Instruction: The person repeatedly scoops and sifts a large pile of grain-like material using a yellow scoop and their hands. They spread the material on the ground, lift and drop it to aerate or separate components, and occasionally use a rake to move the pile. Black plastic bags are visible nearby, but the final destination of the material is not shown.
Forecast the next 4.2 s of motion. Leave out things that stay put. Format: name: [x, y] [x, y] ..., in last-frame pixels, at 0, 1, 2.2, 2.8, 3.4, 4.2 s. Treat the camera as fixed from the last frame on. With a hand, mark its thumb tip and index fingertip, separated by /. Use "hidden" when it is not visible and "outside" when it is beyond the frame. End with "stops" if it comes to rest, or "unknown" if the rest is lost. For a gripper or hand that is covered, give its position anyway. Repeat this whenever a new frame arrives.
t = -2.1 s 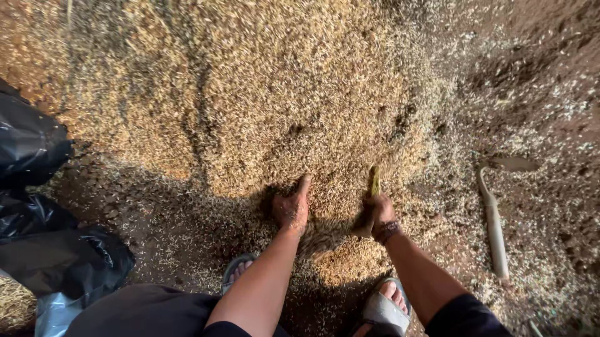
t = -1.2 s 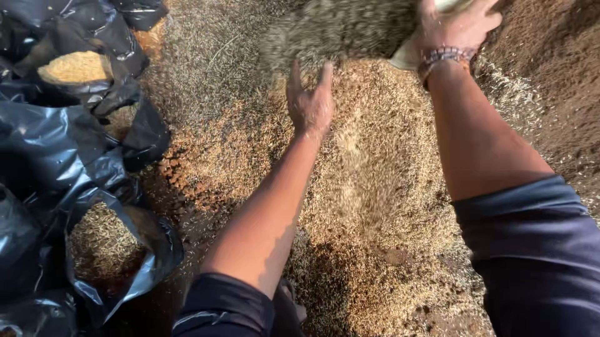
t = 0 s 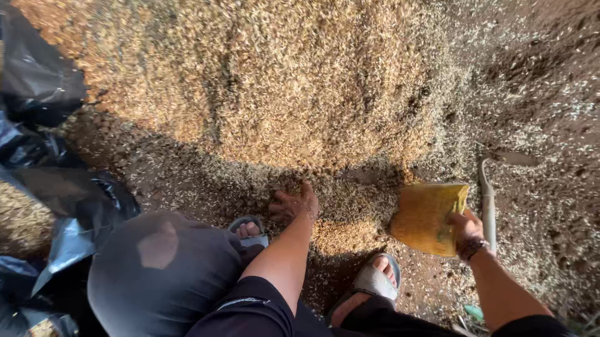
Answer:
yellow plastic scoop: [428, 217] outside [341, 202] [319, 175] [291, 151] [268, 164]
left hand: [307, 182]/[277, 194] outside [329, 181]/[328, 143] [333, 113]/[315, 84] [247, 145]/[234, 76] [230, 173]/[213, 131]
right hand: [448, 215]/[447, 206] outside [351, 207]/[364, 205] [324, 179]/[339, 170] [294, 131]/[286, 121] [272, 157]/[288, 143]

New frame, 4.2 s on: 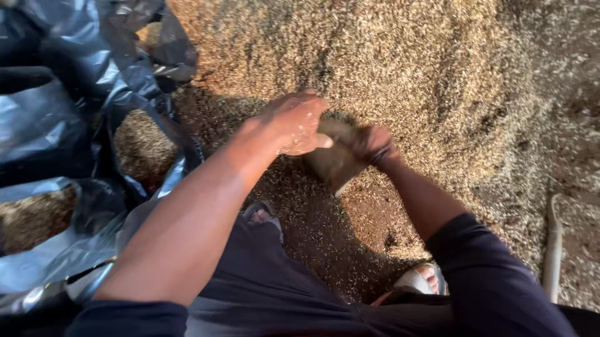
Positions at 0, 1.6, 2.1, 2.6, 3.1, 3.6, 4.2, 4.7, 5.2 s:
yellow plastic scoop: [336, 157] [472, 149] [536, 269] [557, 209] [528, 162] [476, 125] [530, 96] [532, 180] [428, 174]
left hand: [327, 144]/[318, 109] [418, 124]/[427, 140] [432, 133]/[466, 93] [406, 125]/[426, 84] [418, 136]/[433, 102] [393, 133]/[404, 101] [381, 131]/[387, 97] [398, 143]/[403, 111] [392, 137]/[398, 100]
right hand: [342, 151]/[357, 143] [513, 172]/[462, 149] [509, 254]/[553, 286] [546, 218]/[559, 229] [512, 170]/[550, 182] [456, 146]/[511, 135] [507, 112]/[564, 99] [548, 196]/[566, 188] [427, 176]/[419, 180]

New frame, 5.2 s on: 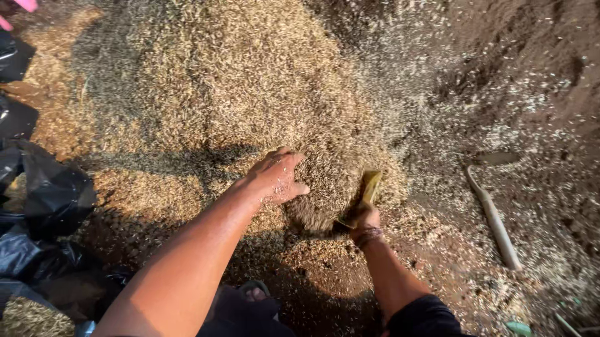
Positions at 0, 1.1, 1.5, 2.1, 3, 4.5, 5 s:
yellow plastic scoop: [364, 197] outside [376, 155] [416, 223] [355, 17] [364, 194] [360, 182]
left hand: [305, 193]/[297, 155] [303, 181]/[293, 159] [292, 191]/[286, 177] [308, 167]/[305, 179] [301, 169]/[296, 175] [271, 215]/[246, 251] [307, 169]/[286, 181]
right hand: [363, 199]/[359, 204] outside [382, 171]/[398, 147] [434, 224]/[433, 225] [343, 36]/[375, 19] [375, 195]/[373, 186] [368, 195]/[364, 192]

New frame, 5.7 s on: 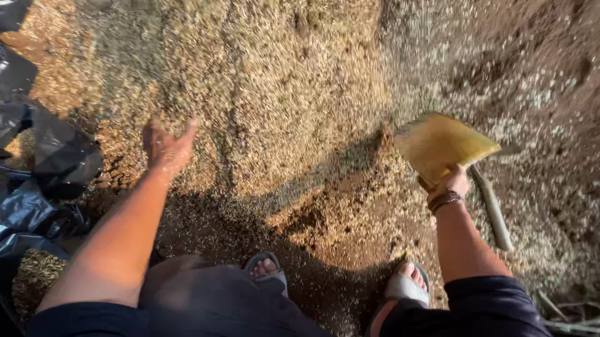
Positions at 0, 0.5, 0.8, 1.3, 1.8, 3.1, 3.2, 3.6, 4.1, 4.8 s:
yellow plastic scoop: [442, 148] [428, 147] stops
left hand: [196, 118]/[151, 111] [222, 207]/[186, 205] [213, 218]/[184, 214] [209, 206]/[187, 194] [224, 200]/[223, 207] [178, 166]/[180, 174] [64, 100]/[71, 111] [70, 88]/[37, 90] [205, 208]/[175, 205] [216, 185]/[225, 204]
right hand: [446, 151]/[444, 153] [358, 221]/[383, 216] [289, 250]/[293, 217] [244, 266]/[223, 255] [298, 182]/[299, 185] [289, 238]/[287, 232] [294, 236]/[292, 231] [293, 231]/[291, 225] [293, 235]/[290, 229] [293, 236]/[291, 230]

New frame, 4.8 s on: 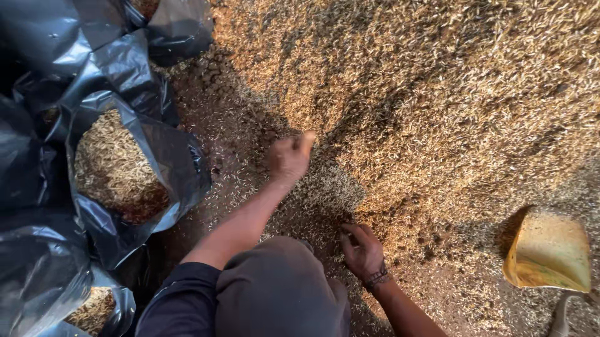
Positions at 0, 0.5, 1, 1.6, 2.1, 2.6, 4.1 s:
left hand: [303, 135]/[298, 156] [300, 158]/[312, 146] [306, 155]/[296, 152] [263, 152]/[234, 141] [252, 117]/[227, 105] [244, 81]/[232, 80] [248, 116]/[242, 109]
right hand: [343, 232]/[343, 224] [358, 208]/[367, 194] [334, 230]/[342, 212] [344, 233]/[348, 222] [346, 233]/[350, 224] [350, 246]/[351, 237] [278, 180]/[284, 163]

